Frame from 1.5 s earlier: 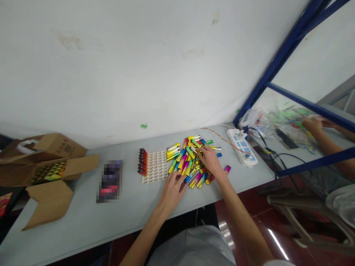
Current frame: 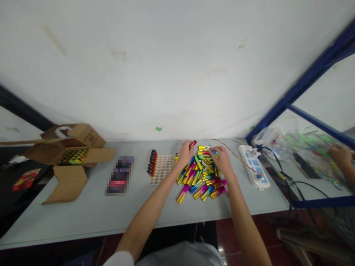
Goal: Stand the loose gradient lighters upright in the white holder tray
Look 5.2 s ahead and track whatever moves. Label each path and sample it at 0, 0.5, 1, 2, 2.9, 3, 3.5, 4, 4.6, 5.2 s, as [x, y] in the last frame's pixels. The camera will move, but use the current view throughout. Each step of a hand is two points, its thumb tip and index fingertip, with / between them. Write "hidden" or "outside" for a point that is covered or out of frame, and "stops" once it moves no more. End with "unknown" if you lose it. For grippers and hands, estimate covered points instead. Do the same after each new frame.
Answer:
red-gold gradient lighter: [192, 145] [163, 171] [161, 177] [148, 177] stops
red-gold gradient lighter: hidden hidden hidden hidden hidden hidden [209, 149] [180, 173] [159, 179] [158, 181]
left hand: [193, 146]/[193, 145] [163, 162]/[166, 175] [159, 169]/[166, 179] [148, 180]/[151, 175] [147, 180]/[143, 169] [146, 182]/[143, 172] [156, 185]/[156, 178] [176, 179]/[175, 172] [164, 178]/[164, 183] [162, 176]/[161, 188]
right hand: [209, 151]/[208, 150] [185, 168]/[183, 168] [173, 175]/[171, 174] [166, 184]/[165, 172] [206, 152]/[205, 150] [211, 151]/[209, 148] [208, 153]/[208, 151] [183, 171]/[186, 175] [175, 171]/[176, 175] [175, 178]/[175, 181]

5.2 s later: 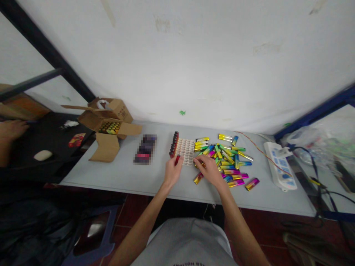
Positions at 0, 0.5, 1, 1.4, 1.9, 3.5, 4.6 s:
red-gold gradient lighter: [177, 160] [156, 159] [168, 158] stops
yellow-silver gradient lighter: [201, 145] [201, 145] [201, 145] [201, 145] [201, 145] [202, 142] [187, 145]
left hand: [183, 156]/[181, 166] [163, 157]/[159, 158] [170, 160]/[171, 157] [172, 161]/[175, 157] [173, 159]/[179, 151] [202, 142]/[201, 144] [187, 138]/[187, 150]
right hand: [194, 160]/[194, 163] [185, 175]/[187, 164] [187, 167]/[186, 160] [188, 166]/[185, 159] [189, 165]/[185, 159] [231, 161]/[229, 156] [207, 153]/[204, 149]

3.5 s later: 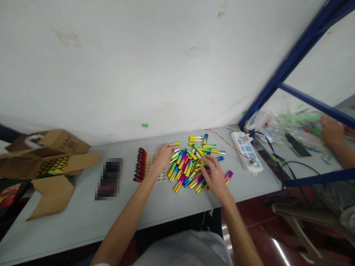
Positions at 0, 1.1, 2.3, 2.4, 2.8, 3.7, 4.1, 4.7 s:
yellow-silver gradient lighter: [174, 151] [152, 163] [145, 152] stops
yellow-silver gradient lighter: hidden [172, 156] [172, 156] [172, 156] [172, 156] [164, 152] [152, 161] [149, 162]
left hand: [174, 151]/[175, 154] [153, 155]/[155, 168] [148, 152]/[150, 152] [148, 153]/[151, 152] [160, 150]/[162, 145] [168, 153]/[164, 154] [152, 152]/[155, 165] [147, 151]/[155, 158]
right hand: [202, 166]/[200, 160] [176, 165]/[173, 162] [158, 183]/[155, 169] [158, 183]/[154, 169] [166, 178]/[164, 168] [185, 168]/[182, 163] [177, 169]/[174, 166] [172, 172]/[169, 169]

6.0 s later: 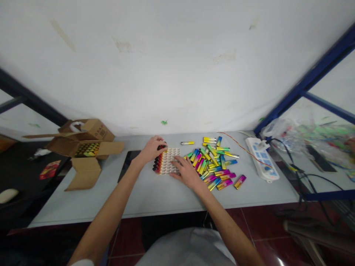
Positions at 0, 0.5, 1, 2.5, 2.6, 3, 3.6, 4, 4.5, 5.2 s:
yellow-silver gradient lighter: hidden hidden [190, 154] hidden [167, 157] [163, 146] [163, 150] stops
yellow-silver gradient lighter: [187, 143] [187, 143] [187, 143] [187, 143] [187, 143] [187, 143] [187, 143] [187, 143] [188, 143] [176, 151]
left hand: [166, 148]/[168, 147] [188, 152]/[190, 151] [195, 155]/[196, 152] unknown
right hand: [171, 175]/[170, 163] [211, 160]/[209, 156] [214, 158]/[214, 158] [187, 163]/[186, 164] [185, 163]/[183, 163] [175, 171]/[172, 168] [175, 175]/[172, 167] [174, 175]/[172, 167] [190, 144]/[189, 141] [181, 157]/[183, 155]

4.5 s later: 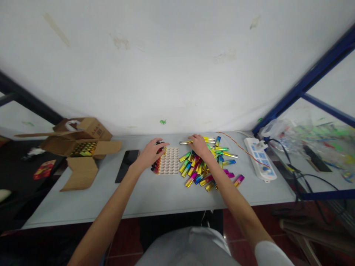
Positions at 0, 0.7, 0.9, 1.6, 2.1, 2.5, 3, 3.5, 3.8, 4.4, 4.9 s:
yellow-silver gradient lighter: [187, 143] [175, 152] [167, 151] [165, 155] [153, 148] [159, 151] [161, 153] stops
left hand: [164, 150]/[168, 146] [178, 148]/[180, 149] [170, 147]/[172, 153] [171, 150]/[170, 161] [161, 145]/[158, 147] [165, 152]/[165, 150] [164, 153]/[166, 153] [164, 153]/[167, 153] [167, 151]/[164, 140] [170, 150]/[168, 143] [205, 173]/[205, 165]
right hand: [189, 144]/[188, 141] [180, 157]/[182, 155] [186, 155]/[186, 155] [186, 160]/[185, 161] [171, 173]/[170, 166] [172, 175]/[169, 166] [172, 176]/[169, 165] [171, 174]/[169, 165] [194, 163]/[192, 155] [219, 165]/[215, 162] [218, 158]/[215, 156]

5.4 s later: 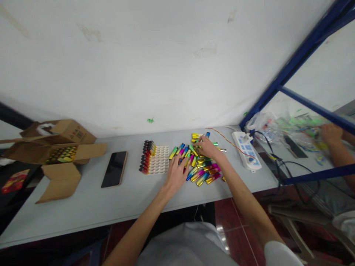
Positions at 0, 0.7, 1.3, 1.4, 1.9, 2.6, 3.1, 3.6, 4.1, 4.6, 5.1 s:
yellow-silver gradient lighter: [198, 140] [190, 144] [167, 158] [160, 158] [152, 161] [147, 162] [148, 154] [150, 155] [149, 155] stops
yellow-silver gradient lighter: hidden hidden hidden hidden hidden hidden hidden hidden [188, 145] [182, 146] [164, 159]
left hand: [188, 165]/[190, 159] [178, 156]/[178, 151] [172, 161]/[171, 161] [169, 159]/[166, 160] [152, 152]/[155, 167] [146, 150]/[152, 155] [152, 154]/[154, 152] [154, 154]/[154, 153] [155, 154]/[157, 148] [158, 157]/[161, 153] [167, 163]/[166, 161]
right hand: [198, 149]/[193, 146] [192, 141]/[194, 145] [182, 145]/[179, 147] [179, 149]/[179, 150] [170, 164]/[169, 163] [166, 168]/[164, 164] [163, 175]/[160, 165] [162, 176]/[160, 166] [186, 145]/[188, 143] [184, 138]/[184, 139] [170, 149]/[169, 146]

